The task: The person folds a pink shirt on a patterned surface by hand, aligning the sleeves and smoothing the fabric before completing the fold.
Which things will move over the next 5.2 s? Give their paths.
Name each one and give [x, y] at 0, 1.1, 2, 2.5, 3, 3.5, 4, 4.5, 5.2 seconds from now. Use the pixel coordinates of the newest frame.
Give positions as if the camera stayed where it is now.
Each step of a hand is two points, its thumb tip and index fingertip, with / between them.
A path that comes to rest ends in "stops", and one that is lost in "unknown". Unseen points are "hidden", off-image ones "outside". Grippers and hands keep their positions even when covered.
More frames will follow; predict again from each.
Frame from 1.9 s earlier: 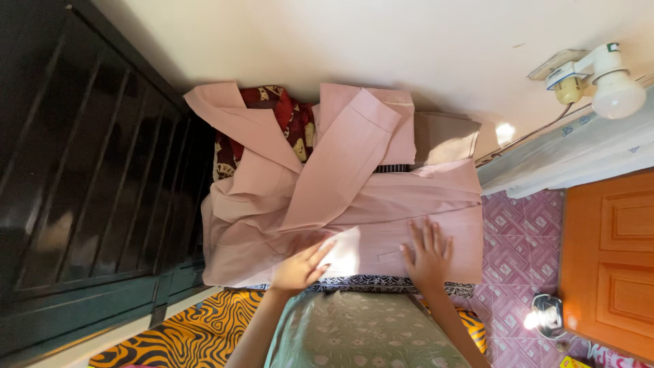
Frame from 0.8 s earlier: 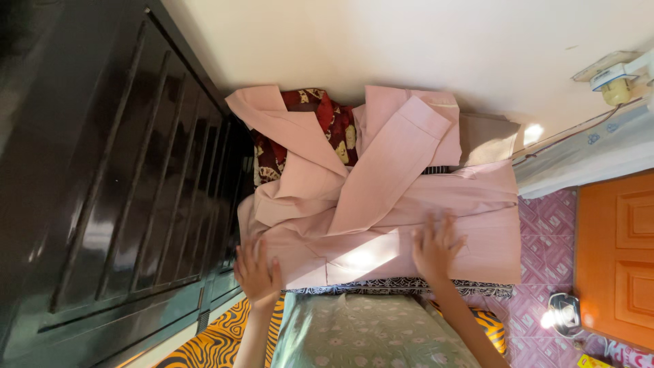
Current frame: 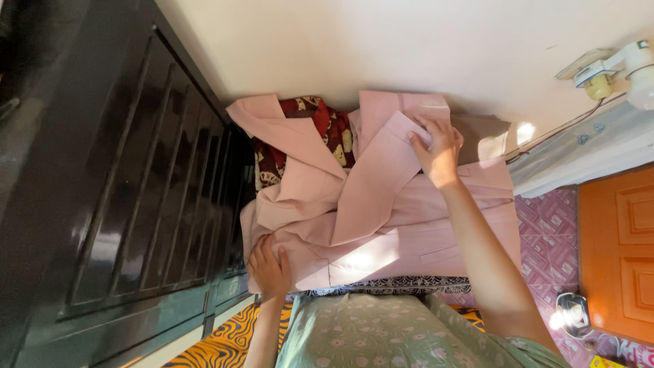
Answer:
left hand: [282, 248]/[270, 235] [273, 270]/[266, 252] [261, 285]/[258, 264] [251, 301]/[241, 270] [315, 274]/[315, 250] [296, 275]/[283, 265] [335, 264]/[331, 241] [336, 260]/[326, 241] [376, 248]/[367, 218]
right hand: [412, 135]/[420, 119] [508, 229]/[516, 236] [494, 220]/[512, 207] [501, 233]/[514, 219] [352, 268]/[344, 251] [437, 229]/[446, 212] [348, 258]/[341, 232] [435, 226]/[449, 208] [449, 238]/[456, 214]

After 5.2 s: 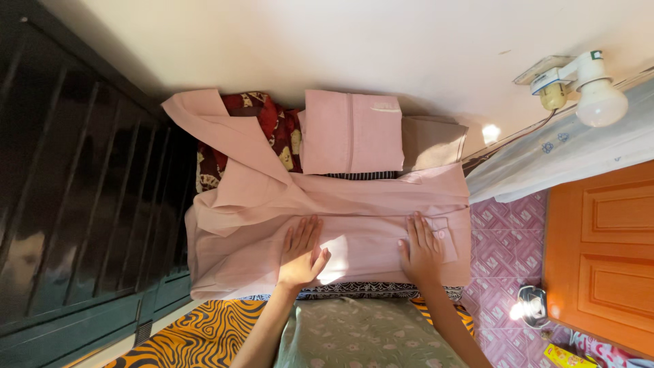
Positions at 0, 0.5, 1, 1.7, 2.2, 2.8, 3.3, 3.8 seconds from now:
left hand: [326, 252]/[318, 220] [330, 251]/[321, 220] [330, 253]/[321, 223] [400, 263]/[402, 240] [287, 266]/[283, 241] [354, 265]/[355, 241] [238, 260]/[229, 238] [266, 273]/[261, 249]
right hand: [401, 241]/[410, 217] [444, 232]/[455, 235] [453, 233]/[464, 242] [408, 250]/[403, 228] [429, 243]/[435, 220] [372, 256]/[369, 230] [404, 230]/[410, 209] [294, 255]/[293, 235]

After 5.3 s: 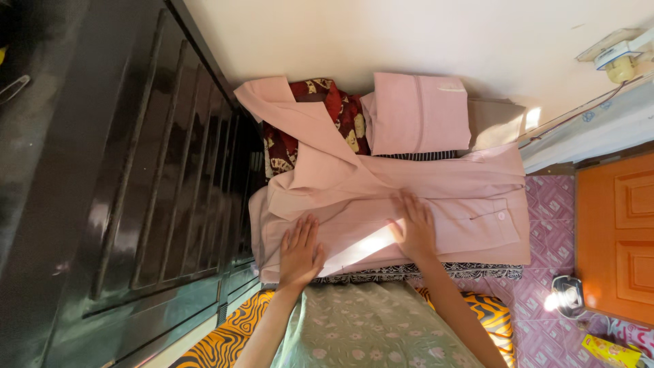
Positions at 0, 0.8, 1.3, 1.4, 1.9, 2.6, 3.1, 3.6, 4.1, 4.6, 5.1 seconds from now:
pink long-sleeved shirt: [378, 202] [391, 202] [389, 200] [387, 199] [389, 199] [390, 196] [385, 196] stops
left hand: [320, 247]/[314, 220] [368, 246]/[365, 216] [381, 239]/[369, 218] [399, 240]/[398, 226] [411, 239]/[409, 213] [389, 232]/[376, 205] [296, 243]/[281, 227] [339, 242]/[319, 221] [288, 251]/[284, 231] [327, 245]/[322, 221] [287, 262]/[279, 243]
right hand: [389, 222]/[393, 196] [425, 231]/[428, 206] [439, 225]/[449, 205] [413, 242]/[411, 222] [480, 222]/[489, 201] [457, 216]/[462, 191] [468, 207]/[474, 191] [350, 250]/[340, 228] [406, 208]/[411, 187] [341, 253]/[334, 231] [410, 216]/[417, 194]

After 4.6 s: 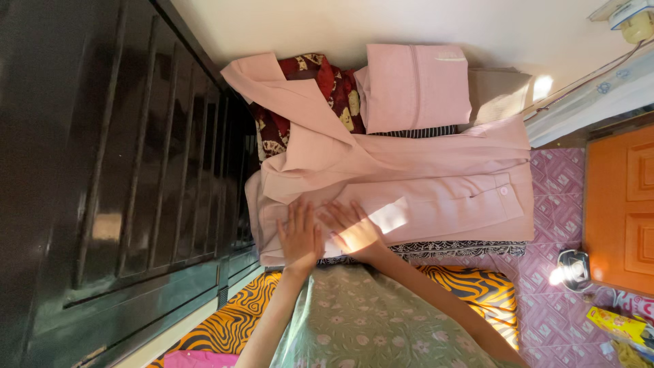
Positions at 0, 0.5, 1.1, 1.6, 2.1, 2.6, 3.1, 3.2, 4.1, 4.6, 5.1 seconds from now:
left hand: [318, 227]/[312, 203] [278, 243]/[270, 225] [268, 249]/[260, 241] [291, 229]/[280, 213] [317, 230]/[309, 206] [287, 215]/[284, 210] [275, 268]/[266, 260] [276, 266]/[264, 259] [261, 247]/[257, 248] [262, 250]/[257, 248] [260, 250]/[259, 241]
right hand: [333, 234]/[325, 213] [404, 196]/[412, 174] [404, 196]/[413, 174] [402, 196]/[410, 174] [402, 196]/[411, 174] [406, 199]/[410, 185] [394, 202]/[400, 179] [389, 200]/[398, 187] [380, 187]/[392, 166] [392, 202]/[394, 177] [381, 205]/[383, 178]

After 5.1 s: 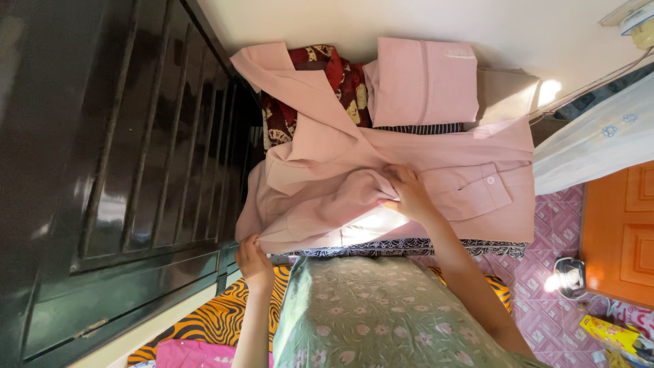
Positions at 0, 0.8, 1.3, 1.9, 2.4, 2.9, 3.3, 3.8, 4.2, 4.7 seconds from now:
left hand: [258, 243]/[258, 234] [257, 246]/[257, 237] [256, 235]/[255, 225] [286, 230]/[286, 206] [282, 234]/[279, 210] [273, 242]/[271, 233] [262, 253]/[255, 229] [332, 220]/[330, 195] [294, 225]/[289, 202] [327, 224]/[325, 198]
right hand: [381, 204]/[384, 177] [387, 194]/[388, 186] [377, 188]/[386, 176] [470, 183]/[500, 179] [525, 179]/[531, 190] [523, 191]/[530, 190] [493, 197]/[516, 188] [361, 218]/[357, 194] [461, 195]/[474, 177] [339, 224]/[337, 202]

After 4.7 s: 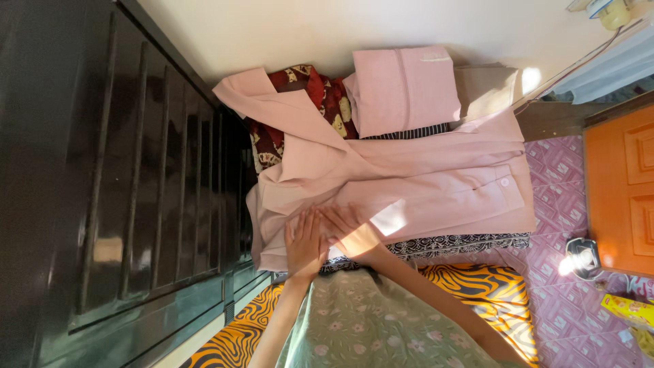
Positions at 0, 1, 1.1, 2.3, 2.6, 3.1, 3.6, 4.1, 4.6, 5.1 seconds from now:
left hand: [323, 236]/[318, 210] [376, 206]/[371, 180] [376, 205]/[371, 179] [325, 225]/[309, 203] [285, 235]/[267, 230] [365, 226]/[357, 200] [299, 237]/[287, 220] [295, 237]/[284, 221] stops
right hand: [335, 234]/[331, 213] [385, 219]/[387, 205] [403, 212]/[406, 190] [475, 190]/[486, 166] [474, 183]/[480, 165] [374, 226]/[361, 205] [405, 191]/[409, 169] [334, 233]/[320, 210] [378, 193]/[382, 171] [322, 244]/[307, 217]

